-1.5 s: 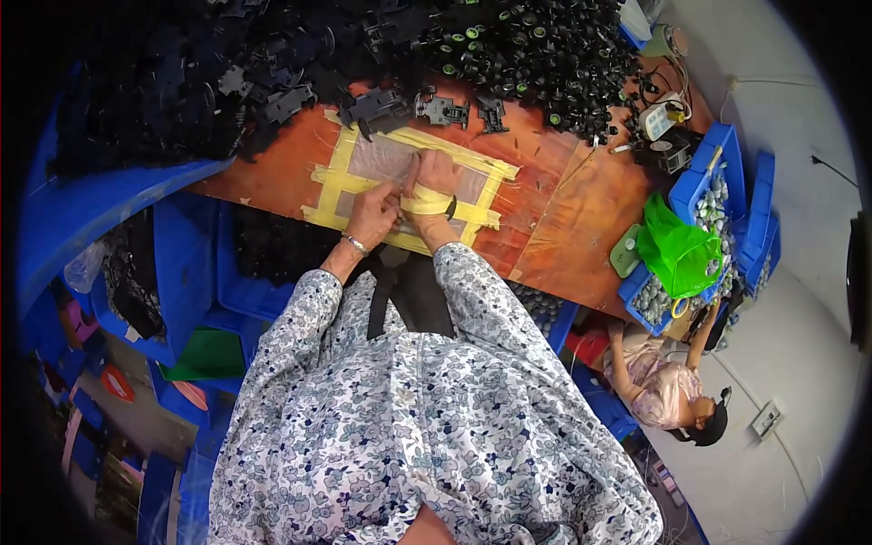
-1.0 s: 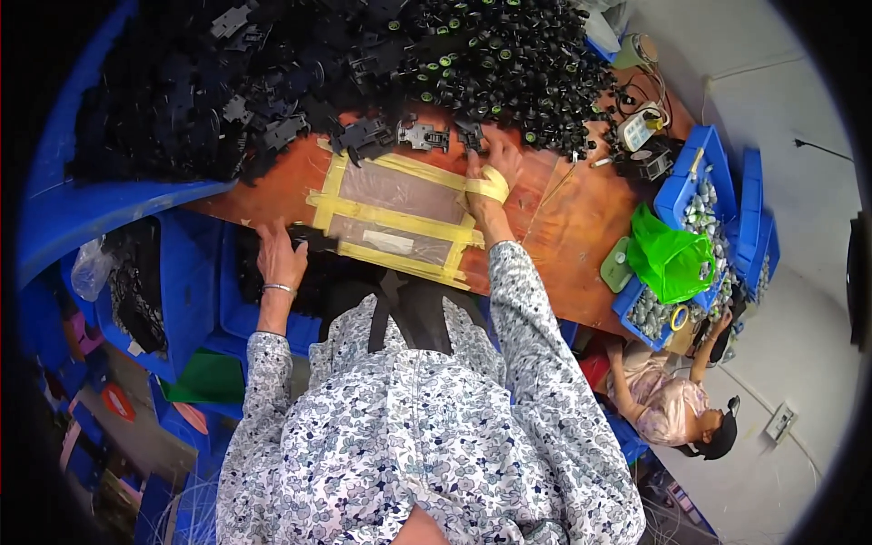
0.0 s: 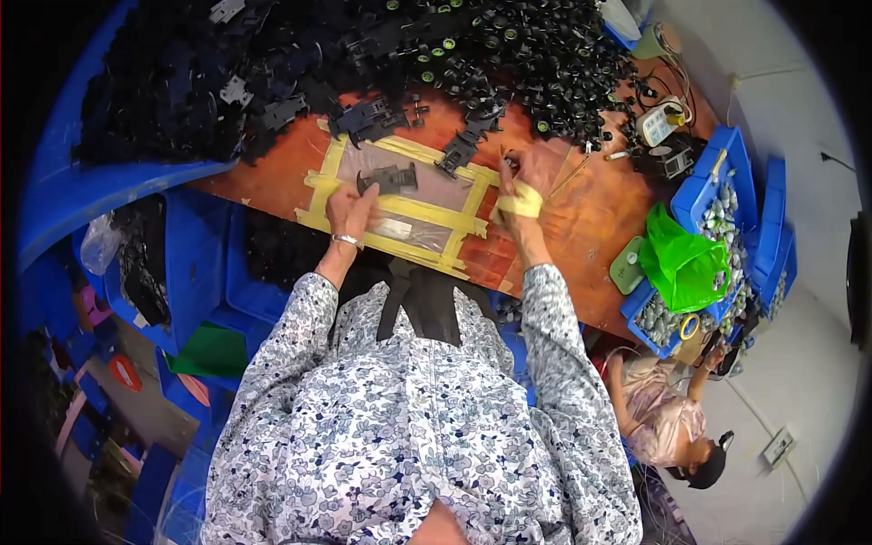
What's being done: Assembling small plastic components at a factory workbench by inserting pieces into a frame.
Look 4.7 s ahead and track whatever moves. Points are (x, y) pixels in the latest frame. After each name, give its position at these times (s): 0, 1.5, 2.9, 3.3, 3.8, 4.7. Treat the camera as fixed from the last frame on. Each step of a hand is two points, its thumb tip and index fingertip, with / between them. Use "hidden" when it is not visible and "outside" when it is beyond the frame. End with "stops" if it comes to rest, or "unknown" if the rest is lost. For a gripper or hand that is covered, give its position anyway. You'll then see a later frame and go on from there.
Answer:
black plastic toy car chassis: (388, 178) (396, 206) hidden hidden hidden hidden
black plastic toy car chassis: (368, 120) (368, 120) (351, 117) (356, 181) (376, 202) (354, 200)
black toy wheel axle: hidden hidden (420, 170) (434, 202) (422, 187) hidden
left hand: (377, 189)/(366, 200) (385, 205)/(387, 199) (362, 128)/(373, 107) (349, 183)/(341, 163) (371, 197)/(362, 186) (377, 209)/(373, 196)
right hand: (505, 163)/(513, 159) (402, 203)/(399, 195) (424, 169)/(430, 167) (438, 214)/(449, 209) (424, 204)/(430, 194) (387, 198)/(388, 190)

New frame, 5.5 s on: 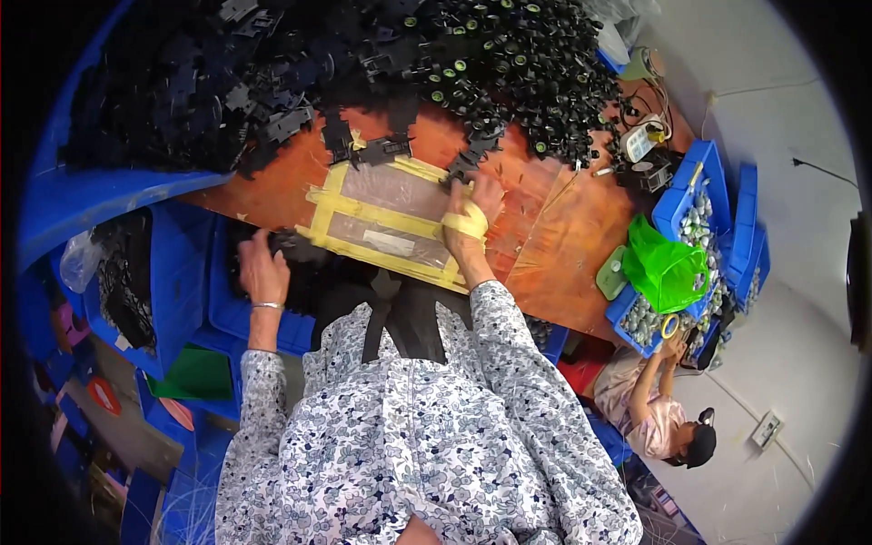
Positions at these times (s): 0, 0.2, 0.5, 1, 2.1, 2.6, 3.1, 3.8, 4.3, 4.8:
black plastic toy car chassis: (465, 163) (465, 163) (447, 153) (418, 184) (399, 204) stops
heap of black and green toy wheels: (525, 75) (525, 75) (525, 75) (511, 72) (526, 78) (526, 96) (522, 98) (543, 85) (515, 87) (527, 72)
left hand: (277, 246)/(274, 230) (341, 216)/(326, 189) (424, 171)/(416, 146) (381, 199)/(386, 178) (524, 67)/(524, 41) (514, 171)/(523, 145) (556, 41)/(556, 18) outside (491, 10)/outside outside
right hand: (447, 182)/(456, 174) (421, 203)/(433, 184) (549, 112)/(585, 110) (491, 145)/(518, 137) (524, 59)/(527, 54) (526, 162)/(534, 143) (554, 58)/(568, 48) (553, 34)/(558, 24) (500, 28)/(508, 8) (523, 18)/(528, 5)

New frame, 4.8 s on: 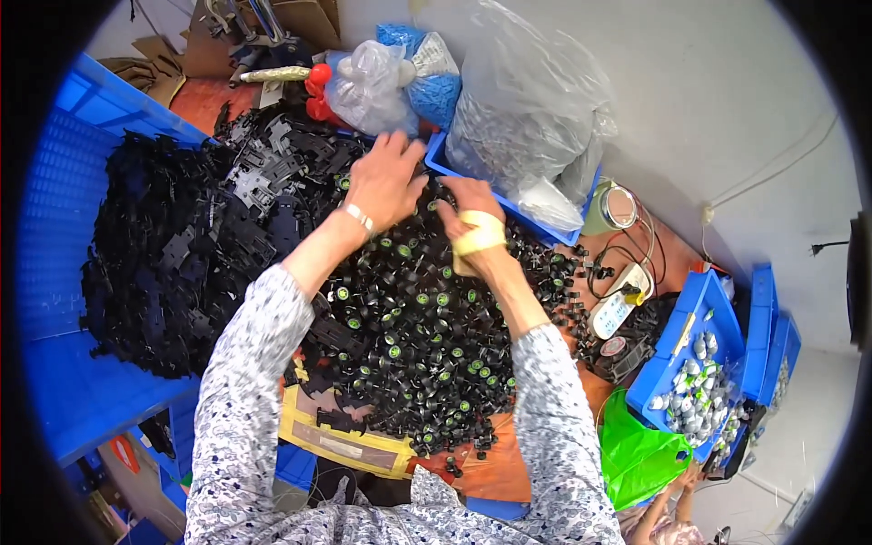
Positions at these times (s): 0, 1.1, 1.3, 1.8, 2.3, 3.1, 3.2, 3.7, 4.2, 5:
heap of black and green toy wheels: (420, 313) (451, 272) (451, 272) (460, 303) (466, 328) (449, 349) (447, 348) (441, 334) (409, 398) (409, 398)
left hand: (416, 183)/(411, 165) (415, 178)/(423, 160) (418, 182)/(419, 167) (412, 172)/(411, 153) (429, 269)/(431, 235) (528, 257)/(555, 245) (528, 270)/(558, 259) (478, 299)/(496, 293) outside (276, 468)/(269, 455)
right hand: (437, 208)/(444, 184) (415, 290)/(434, 257) (417, 291)/(435, 260) (507, 252)/(526, 241) (535, 280)/(549, 271) (549, 304)/(571, 295) (542, 317)/(564, 307) (482, 327)/(499, 314) (446, 413)/(456, 407) (410, 471)/(414, 459)

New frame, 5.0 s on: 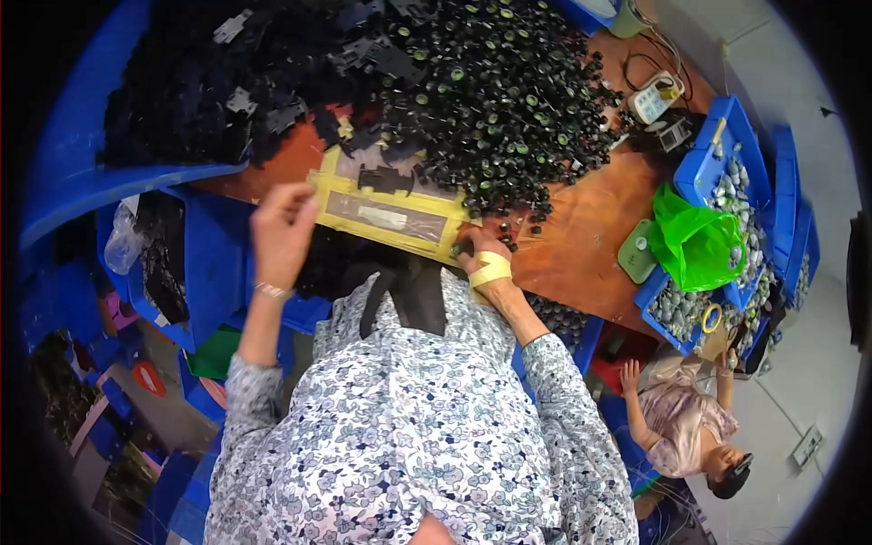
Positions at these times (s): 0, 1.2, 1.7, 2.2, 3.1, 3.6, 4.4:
black plastic toy car chassis: (386, 180) (388, 206) (385, 207) (389, 208) (370, 206) hidden hidden
black toy wheel axle: (466, 245) (424, 202) hidden hidden hidden hidden hidden
left hand: (316, 203)/(310, 189) (365, 204)/(357, 199) (371, 208)/(369, 202) (377, 212)/(375, 206) (365, 210)/(369, 211) (284, 217)/(272, 201) (340, 130)/(316, 121)
right hand: (461, 255)/(467, 239) (421, 212)/(427, 202) (385, 216)/(387, 208) (389, 222)/(390, 212) (361, 173)/(367, 173) (481, 240)/(496, 233) (573, 228)/(585, 230)

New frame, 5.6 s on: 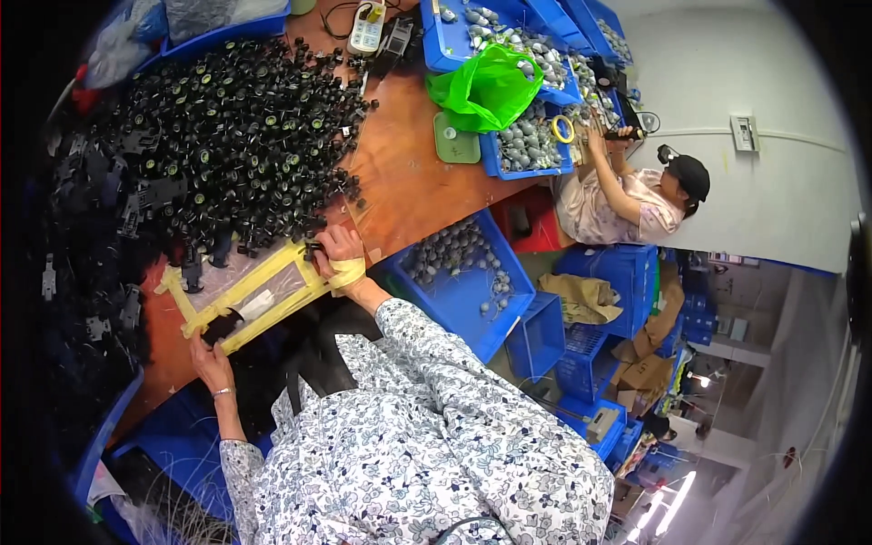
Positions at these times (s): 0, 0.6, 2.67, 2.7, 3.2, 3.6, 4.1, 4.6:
black plastic toy car chassis: (222, 326) (239, 313) (202, 393) (202, 400) hidden hidden hidden hidden
black plastic toy car chassis: hidden hidden hidden hidden hidden hidden (134, 264) (244, 304)
left hand: (215, 344)/(196, 329) (225, 317)/(217, 317) (200, 412)/(196, 410) (200, 417)/(197, 415) (231, 427)/(222, 427) (168, 306)/(152, 311) (133, 283)/(130, 285) (232, 318)/(223, 318)
right hand: (318, 253)/(319, 240) (315, 251)/(315, 241) (402, 195)/(409, 183) (405, 195)/(407, 185) (385, 137)/(391, 135) (391, 131)/(392, 130) (357, 211)/(360, 199) (355, 217)/(358, 214)

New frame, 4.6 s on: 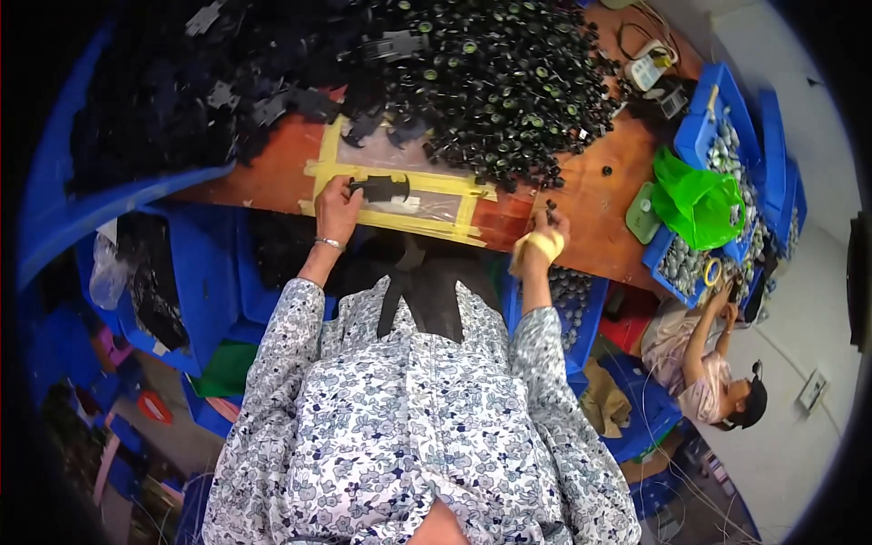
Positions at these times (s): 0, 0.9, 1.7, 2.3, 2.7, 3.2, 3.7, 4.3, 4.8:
black plastic toy car chassis: (380, 188) (388, 188) (383, 193) (364, 195) hidden hidden hidden hidden hidden
black plastic toy car chassis: (313, 105) (313, 105) (313, 105) (313, 105) (313, 105) (300, 118) (365, 193) (372, 196) (382, 196)
black toy wheel axle: (552, 213) (396, 186) hidden hidden hidden hidden hidden hidden hidden
black toy wheel axle: hidden hidden hidden hidden hidden hidden (431, 158) (443, 210) (418, 198)
left hand: (360, 189)/(351, 182) (378, 191)/(375, 187) (379, 200)/(376, 195) (361, 204)/(366, 199) (304, 161)/(294, 129) (312, 133)/(311, 118) (352, 190)/(340, 186) (353, 192)/(341, 192) (357, 196)/(352, 192)
right hand: (534, 207)/(538, 207) (396, 195)/(398, 186) (382, 169)/(380, 161) (357, 166)/(357, 158) (431, 156)/(433, 136) (437, 182)/(429, 170) (428, 166)/(428, 140) (429, 212)/(440, 198) (427, 203)/(425, 191)

